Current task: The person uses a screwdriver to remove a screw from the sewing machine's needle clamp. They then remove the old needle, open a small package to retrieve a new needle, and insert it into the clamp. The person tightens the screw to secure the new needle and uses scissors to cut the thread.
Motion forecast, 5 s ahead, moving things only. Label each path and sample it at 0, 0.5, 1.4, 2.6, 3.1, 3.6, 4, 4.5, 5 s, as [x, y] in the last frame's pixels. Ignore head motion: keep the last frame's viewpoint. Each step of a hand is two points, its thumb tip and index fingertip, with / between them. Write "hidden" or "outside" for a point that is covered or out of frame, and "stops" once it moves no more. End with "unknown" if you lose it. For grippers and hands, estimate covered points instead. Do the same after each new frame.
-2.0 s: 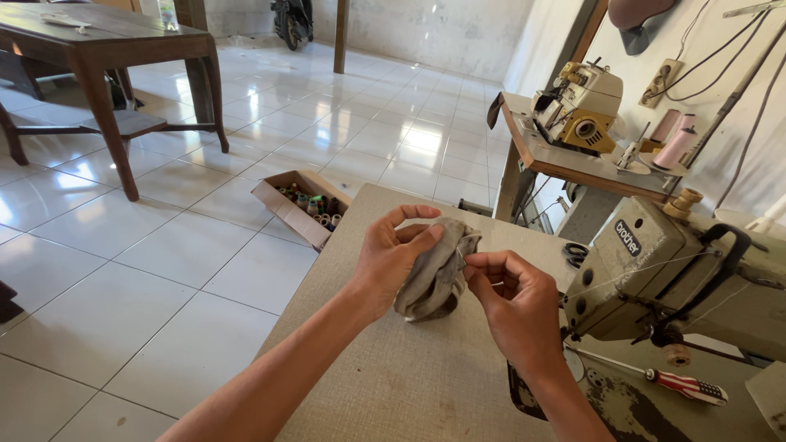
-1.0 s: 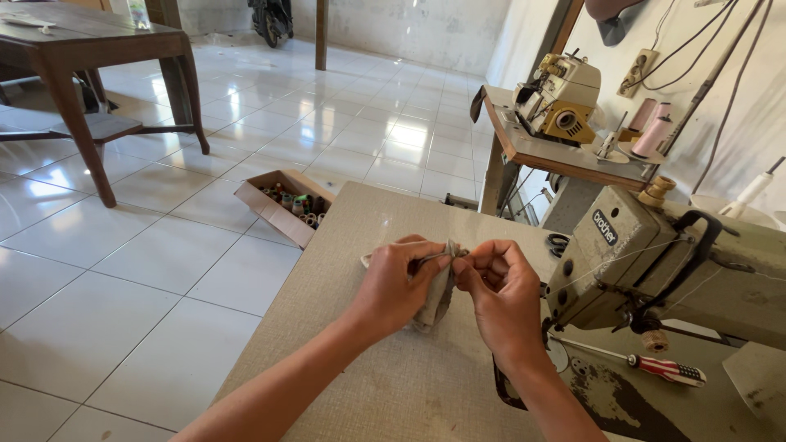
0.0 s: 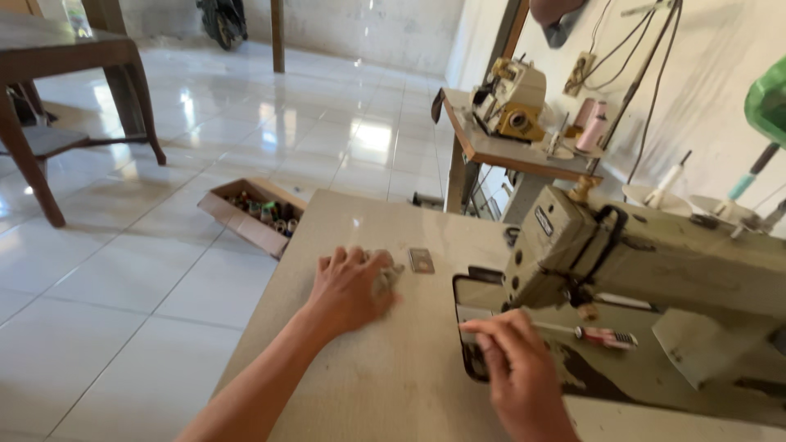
grey cloth rag: [384, 277] [195, 266] [426, 314] [278, 318] [378, 408] [384, 282] [361, 246] [394, 261] [358, 255]
small needle packet: [421, 260] [421, 260] [421, 260] [421, 260] [421, 260] [421, 260] [405, 269] [404, 304] [404, 304]
sewing machine needle: [461, 325] [540, 340] hidden [437, 333] [459, 320] [443, 302] [433, 290] [421, 278] [430, 270]
left hand: [390, 299]/[385, 267] [217, 293]/[180, 259] [371, 324]/[391, 273] [282, 323]/[281, 296] [400, 424]/[429, 373] [384, 286]/[386, 257] [373, 260]/[373, 241] [376, 272]/[394, 248] [422, 278]/[428, 274]
right hand: [482, 331]/[470, 328] [552, 351]/[542, 343] [535, 326]/[526, 321] [447, 343]/[442, 341] [468, 328]/[463, 326] [453, 316]/[450, 322] [407, 289]/[407, 287] [433, 289]/[425, 288] [434, 282]/[427, 281]

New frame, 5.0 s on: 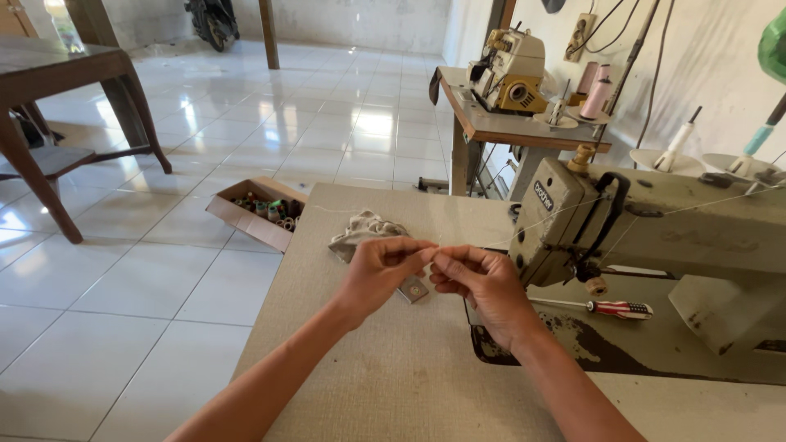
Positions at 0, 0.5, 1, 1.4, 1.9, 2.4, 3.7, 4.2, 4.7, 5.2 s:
small needle packet: [413, 290] [413, 290] [413, 290] [413, 290] [413, 290] [413, 290] [414, 274] [414, 274] [418, 273] [417, 258]
sewing machine needle: [436, 249] [436, 237] [435, 240] [434, 242] [435, 238] [429, 249] [439, 275] [436, 267] [415, 259] [433, 255]
left hand: [428, 258]/[434, 253] [430, 244]/[435, 232] [429, 241]/[431, 233] [427, 245]/[418, 209] [413, 236]/[406, 198] [424, 245]/[406, 211] [404, 291]/[399, 265] [410, 276]/[409, 271] [414, 281]/[418, 275] [405, 255]/[411, 258]
right hand: [440, 260]/[434, 260] [443, 251]/[436, 249] [438, 255]/[434, 253] [434, 254]/[434, 255] [434, 254]/[435, 254] [427, 260]/[432, 264] [446, 284]/[448, 284] [441, 273]/[446, 270] [424, 264]/[421, 268] [437, 261]/[440, 261]

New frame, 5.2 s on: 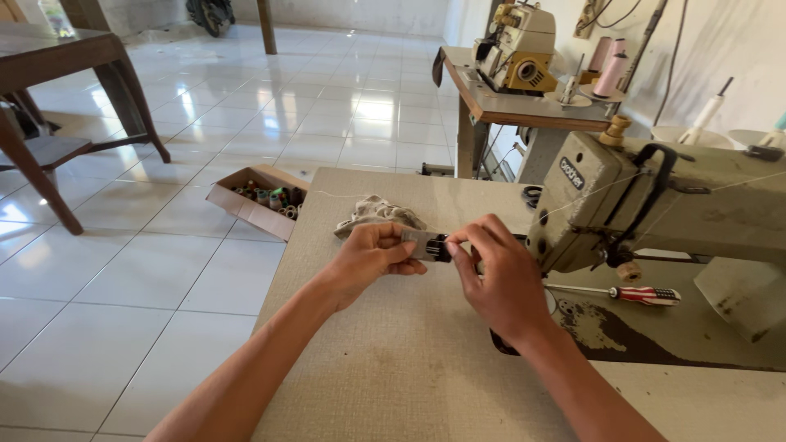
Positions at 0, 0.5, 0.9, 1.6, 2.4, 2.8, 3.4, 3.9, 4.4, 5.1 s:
small needle packet: [426, 246] [425, 243] [426, 251] [425, 239] [423, 235] [425, 238] [428, 241] [424, 241] [411, 266] [413, 275]
sewing machine needle: hidden hidden hidden hidden hidden hidden [441, 241] [447, 238] [454, 220] [496, 302]
left hand: [412, 242]/[419, 246] [412, 241]/[421, 232] [427, 250]/[429, 249] [426, 243]/[428, 240] [426, 240]/[424, 236] [428, 242]/[428, 239] [429, 245]/[431, 240] [422, 246]/[422, 241] [405, 254]/[404, 257] [473, 274]/[474, 275]
right hand: [448, 248]/[450, 248] [453, 248]/[454, 245] [445, 251]/[442, 246] [446, 237]/[441, 250] [448, 239]/[445, 249] [448, 234]/[444, 238] [444, 240]/[445, 248] [449, 238]/[449, 246] [466, 229]/[463, 235] [509, 303]/[504, 316]

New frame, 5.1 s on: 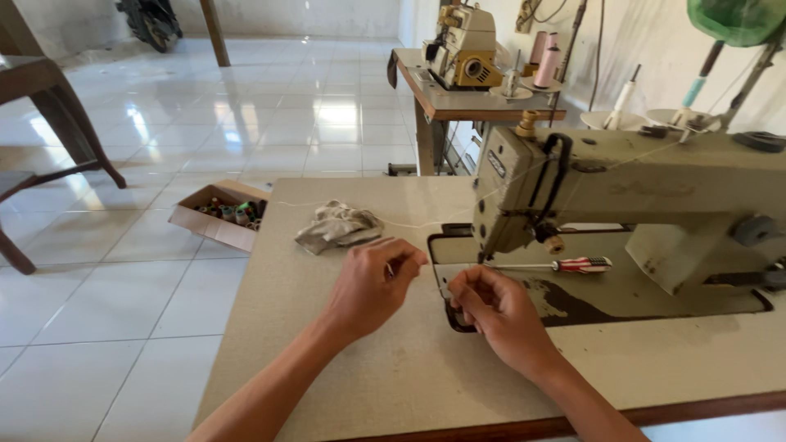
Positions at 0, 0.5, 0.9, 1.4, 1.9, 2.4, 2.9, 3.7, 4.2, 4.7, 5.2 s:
sewing machine needle: [443, 285] [490, 296] [503, 292] [500, 272] [493, 266] [481, 266] [489, 273] [498, 267] [497, 273] [494, 275] [491, 274]
left hand: [419, 261]/[421, 262] [491, 305]/[478, 296] [495, 298]/[494, 292] [493, 281]/[491, 275] [493, 275]/[489, 270] [479, 275]/[473, 268] [484, 282]/[482, 283] [494, 273]/[489, 271] [492, 279]/[488, 278] [489, 280]/[485, 278] [487, 281]/[481, 281]
right hand: [454, 285]/[452, 297] [505, 293]/[503, 302] [511, 290]/[505, 292] [515, 261]/[513, 267] [508, 259]/[510, 269] [517, 258]/[519, 275] [511, 262]/[507, 263] [508, 275]/[505, 269] [508, 274]/[507, 267] [505, 280]/[500, 277] [504, 277]/[501, 277]

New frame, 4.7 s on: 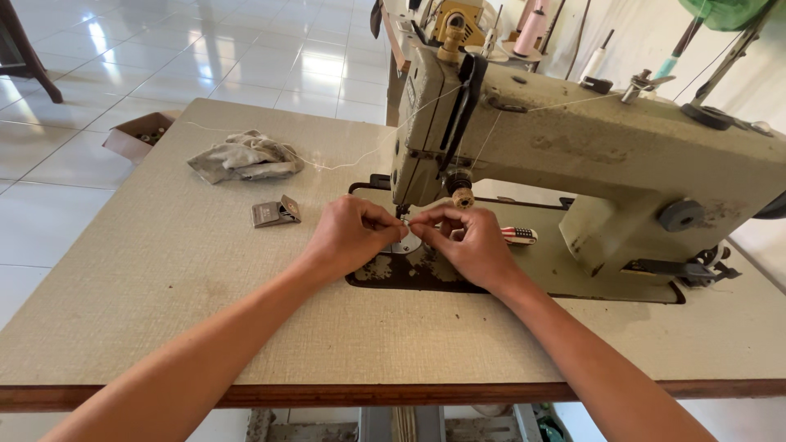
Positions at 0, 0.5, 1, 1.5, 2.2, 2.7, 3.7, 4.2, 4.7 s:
left hand: [401, 231]/[398, 229] [400, 232]/[396, 232] [399, 229]/[397, 227] [400, 231]/[398, 228] [401, 228]/[399, 225] [404, 224]/[398, 222] [404, 218]/[400, 219] [404, 221]/[401, 222] [405, 216]/[396, 194]
right hand: [415, 231]/[413, 229] [416, 229]/[415, 230] [410, 222]/[414, 225] [407, 224]/[409, 224] [410, 221]/[412, 225] [415, 219]/[416, 218] [421, 218]/[419, 213] [418, 221]/[418, 219] [415, 215]/[421, 219]

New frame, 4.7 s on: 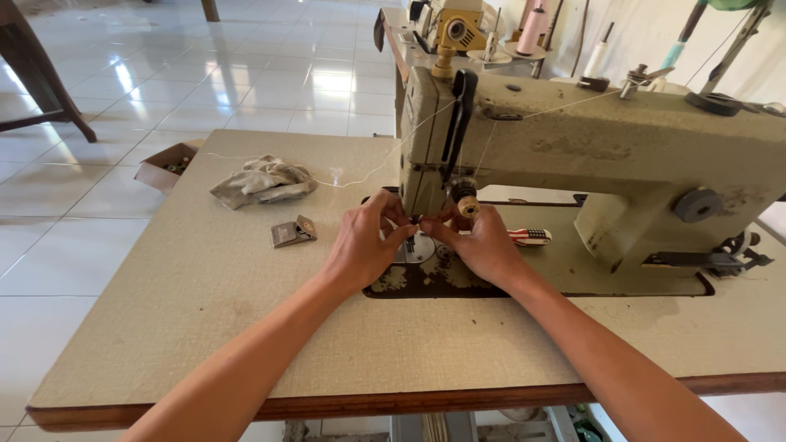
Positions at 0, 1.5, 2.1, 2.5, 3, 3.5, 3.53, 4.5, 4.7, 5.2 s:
left hand: [413, 228]/[403, 207] [411, 230]/[391, 195] [411, 231]/[391, 198] [409, 229]/[396, 195] stops

